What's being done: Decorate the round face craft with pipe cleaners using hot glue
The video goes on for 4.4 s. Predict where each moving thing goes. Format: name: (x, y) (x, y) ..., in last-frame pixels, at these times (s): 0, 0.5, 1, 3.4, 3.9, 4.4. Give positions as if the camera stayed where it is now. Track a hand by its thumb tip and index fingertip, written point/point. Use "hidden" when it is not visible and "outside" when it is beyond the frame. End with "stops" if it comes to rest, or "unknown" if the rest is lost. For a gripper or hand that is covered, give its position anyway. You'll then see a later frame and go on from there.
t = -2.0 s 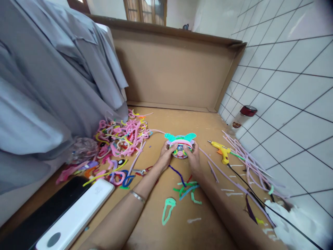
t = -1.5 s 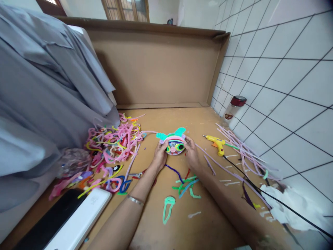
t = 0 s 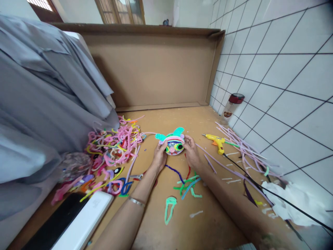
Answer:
left hand: (168, 141)/(170, 138) (168, 141)/(170, 139) (168, 141)/(170, 139) (167, 141)/(169, 140) (162, 139)/(167, 138) (162, 138)/(166, 138)

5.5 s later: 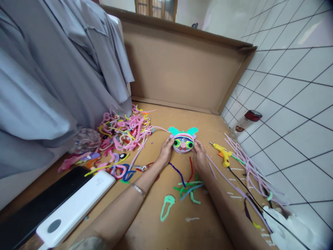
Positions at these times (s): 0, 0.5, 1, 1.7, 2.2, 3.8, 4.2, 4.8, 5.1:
red pipe cleaner: (191, 169) (191, 169) (191, 169) (191, 169) (196, 164) (186, 161) (196, 169) (186, 167) (186, 164)
left hand: (175, 138)/(177, 137) (172, 137)/(174, 138) (168, 137)/(167, 134) (173, 153)/(176, 153) (182, 168)/(184, 168) (176, 158)/(173, 163) (187, 170)/(183, 172) (185, 166)/(182, 164) (179, 160)/(175, 167)
right hand: (194, 143)/(194, 141) (197, 144)/(198, 141) (199, 154)/(198, 151) (204, 158)/(201, 168) (196, 168)/(197, 168) (196, 161)/(200, 169) unknown

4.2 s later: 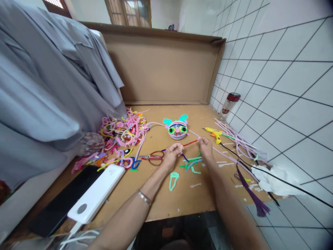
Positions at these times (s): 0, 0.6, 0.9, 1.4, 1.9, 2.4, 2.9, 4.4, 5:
red pipe cleaner: (190, 143) (182, 145) (181, 143) (174, 141) (177, 142) (181, 145) (183, 148) (177, 147) (177, 147)
lilac pipe cleaner: hidden hidden hidden hidden hidden hidden hidden (249, 87) (174, 136)
left hand: (183, 145)/(181, 150) (181, 143)/(179, 145) (175, 141)/(174, 149) (168, 137)/(168, 141) (170, 138)/(170, 139) (174, 145)/(175, 140) (179, 148)/(182, 147) (179, 147)/(182, 144) (164, 135)/(165, 143)

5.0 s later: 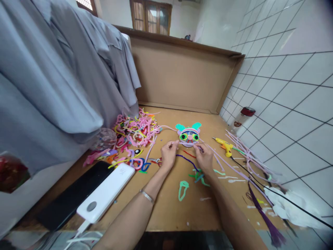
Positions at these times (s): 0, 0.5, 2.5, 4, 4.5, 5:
lilac pipe cleaner: (187, 144) (191, 132) (204, 145) (216, 149) (209, 144) (208, 144)
yellow pipe cleaner: hidden hidden (127, 75) (166, 152) stops
tangled bunch of mostly pink pipe cleaners: (135, 131) (135, 131) (135, 131) (139, 126) (135, 127) (139, 130)
left hand: (179, 141)/(178, 149) (181, 133)/(182, 136) (123, 68)/(123, 71) (132, 102)/(135, 104) (127, 96)/(127, 98) unknown
right hand: (195, 145)/(193, 147) (199, 134)/(196, 136) (205, 152)/(203, 152) (215, 150)/(213, 150) (210, 150)/(208, 149) (210, 150)/(207, 148)

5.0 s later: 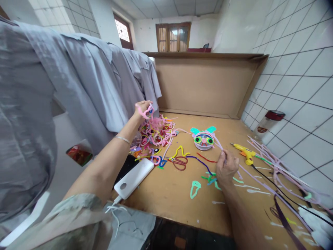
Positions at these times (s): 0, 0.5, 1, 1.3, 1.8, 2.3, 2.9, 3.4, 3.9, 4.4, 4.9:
lilac pipe cleaner: (221, 147) (228, 146) (226, 147) (231, 145) (223, 152) (228, 152) hidden hidden hidden hidden hidden
short pale pink pipe cleaner: hidden hidden hidden hidden hidden hidden (198, 147) (207, 162) (203, 161) (205, 163) (201, 157)
right hand: (222, 153)/(220, 151) (228, 152)/(226, 151) (227, 152)/(225, 150) (231, 153)/(229, 150) (224, 154)/(221, 153) (227, 154)/(224, 152) (207, 156)/(205, 152) (206, 154)/(205, 155) (209, 153)/(208, 158) (213, 153)/(213, 159) (215, 153)/(214, 158)

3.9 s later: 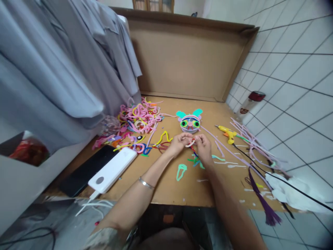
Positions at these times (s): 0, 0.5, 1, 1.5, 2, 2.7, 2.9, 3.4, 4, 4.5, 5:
short pale pink pipe cleaner: (190, 144) (192, 147) (187, 141) (189, 135) (195, 146) (182, 157) stops
short red pipe cleaner: (193, 144) (196, 141) (195, 140) (200, 137) (198, 140) (189, 155) (186, 159) stops
light blue pipe cleaner: (197, 162) (197, 162) hidden hidden hidden (200, 162) (201, 157) (199, 144) (194, 125) (191, 119) (192, 119)
left hand: (196, 139)/(193, 138) (196, 146)/(190, 149) (194, 146)/(186, 149) (190, 134)/(187, 141) (198, 143)/(195, 146) (185, 154)/(190, 156) (191, 145)/(195, 145) (196, 144)/(197, 145) (183, 125)/(184, 127) (181, 120)/(183, 121) (182, 121)/(183, 122)
right hand: (196, 136)/(195, 141) (200, 136)/(199, 142) (202, 136)/(200, 141) (207, 134)/(205, 140) (202, 136)/(201, 141) (205, 159)/(202, 161) (207, 157)/(204, 159) (204, 143)/(202, 146) (206, 128)/(202, 129) (202, 121)/(198, 121) (201, 123)/(198, 122)

